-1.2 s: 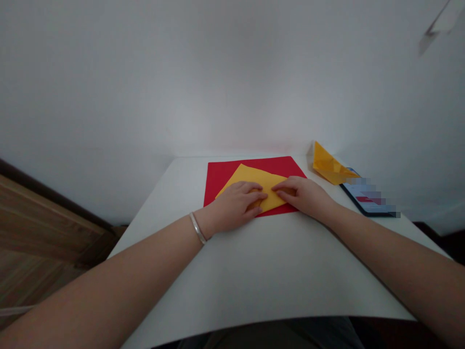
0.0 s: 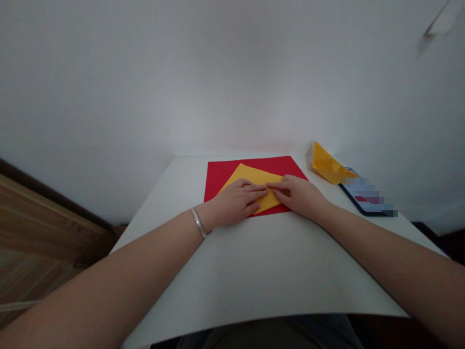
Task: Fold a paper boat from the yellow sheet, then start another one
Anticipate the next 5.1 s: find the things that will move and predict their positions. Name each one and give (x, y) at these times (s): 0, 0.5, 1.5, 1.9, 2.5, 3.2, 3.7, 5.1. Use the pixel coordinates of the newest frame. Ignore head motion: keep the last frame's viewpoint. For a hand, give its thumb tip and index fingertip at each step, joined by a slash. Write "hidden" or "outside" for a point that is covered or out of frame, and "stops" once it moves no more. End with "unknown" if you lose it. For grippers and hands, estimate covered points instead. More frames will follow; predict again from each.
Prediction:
left hand: (260, 204)/(269, 193) (264, 205)/(269, 192) (264, 204)/(269, 190) (263, 206)/(268, 190) (264, 204)/(270, 193) (262, 213)/(271, 193) (261, 213)/(271, 193) (263, 208)/(270, 192)
right hand: (275, 190)/(268, 184) (276, 189)/(268, 184) (278, 187)/(271, 185) (276, 194)/(270, 195) (272, 208)/(262, 209) (274, 218)/(260, 217) (277, 220)/(260, 217) (302, 198)/(306, 204)

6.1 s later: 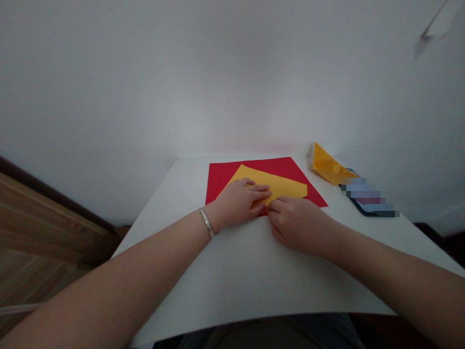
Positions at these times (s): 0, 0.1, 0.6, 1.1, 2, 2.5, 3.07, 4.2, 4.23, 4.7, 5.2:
yellow paper sheet: (260, 187) (261, 187) (263, 190) (263, 191) (263, 187) (263, 183) (271, 169) (269, 192) stops
left hand: (266, 206)/(272, 193) (267, 207)/(272, 193) (263, 213)/(268, 190) (257, 214)/(254, 185) (265, 213)/(261, 206) (263, 209)/(260, 204) (247, 175)/(249, 174) unknown
right hand: (273, 220)/(273, 220) (272, 220)/(272, 220) (298, 211)/(299, 217) (299, 195)/(304, 204) (279, 206)/(287, 203) (278, 201)/(279, 204) (293, 177)/(310, 147) (292, 177)/(298, 159) (293, 176)/(299, 158) (289, 184)/(294, 157) (290, 181)/(291, 158)

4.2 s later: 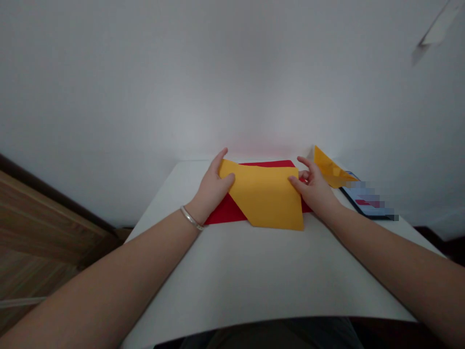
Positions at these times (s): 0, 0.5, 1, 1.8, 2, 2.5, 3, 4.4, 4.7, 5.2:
yellow paper sheet: (266, 193) (265, 195) (264, 196) (263, 196) (263, 196) (262, 197) (258, 195) stops
right hand: (289, 178)/(295, 159) (286, 185)/(291, 159) (286, 182)/(287, 159) (291, 181)/(281, 171) (284, 192)/(275, 183) (281, 217)/(272, 216) (278, 203)/(273, 203) (269, 193)/(271, 194) (268, 189)/(270, 191) (267, 190)/(269, 192)

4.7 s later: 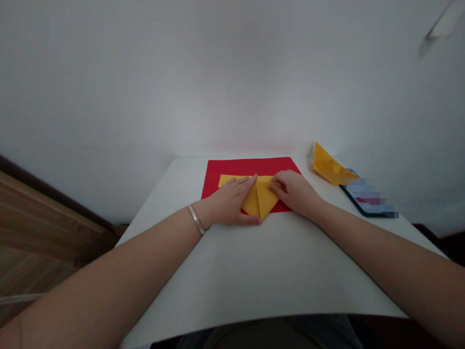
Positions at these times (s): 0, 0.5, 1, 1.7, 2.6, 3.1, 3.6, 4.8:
left hand: (260, 222)/(256, 179) (259, 221)/(256, 181) (261, 223)/(257, 186) (257, 211)/(258, 188) unknown
right hand: (270, 186)/(273, 188) (269, 187)/(272, 189) (270, 188)/(272, 187) (267, 209)/(264, 210) (267, 227)/(260, 229) (273, 206)/(277, 212) (283, 188)/(291, 193) (283, 186)/(293, 193)

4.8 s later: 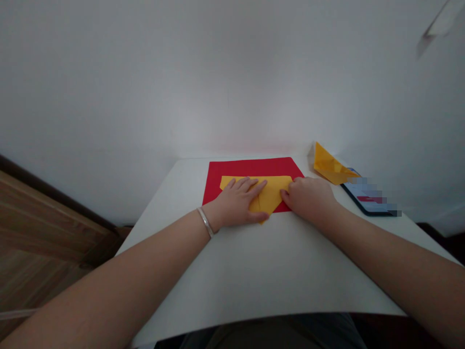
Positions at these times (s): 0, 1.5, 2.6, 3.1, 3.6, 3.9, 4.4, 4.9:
yellow paper sheet: (260, 194) (265, 180) (259, 209) (266, 194) (263, 198) (263, 197) (262, 192) (262, 192)
left hand: (269, 216)/(265, 184) (247, 184)/(256, 189) (249, 179)/(250, 170) (249, 188)/(254, 176) (249, 194)/(256, 191) (262, 220)/(261, 191) (264, 208)/(264, 200) (263, 206)/(262, 203)
right hand: (284, 188)/(294, 195) (296, 175)/(290, 172) (281, 189)/(276, 177) (291, 180)/(290, 177) (283, 189)/(280, 189) (287, 185)/(279, 183) stops

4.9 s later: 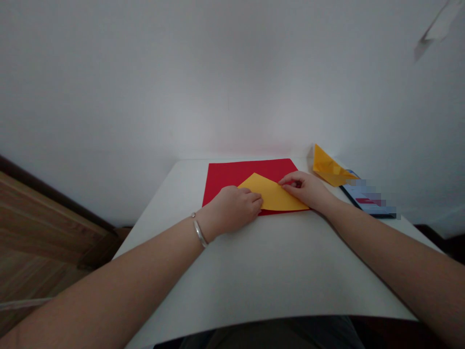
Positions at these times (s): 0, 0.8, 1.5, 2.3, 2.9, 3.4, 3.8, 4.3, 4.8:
right hand: (284, 185)/(280, 185) (273, 209)/(271, 211) (274, 211)/(273, 212) (275, 208)/(274, 210) (275, 207)/(275, 209) (274, 211)/(279, 211) (275, 206)/(272, 208) (277, 205)/(276, 205) (275, 203)/(267, 203)

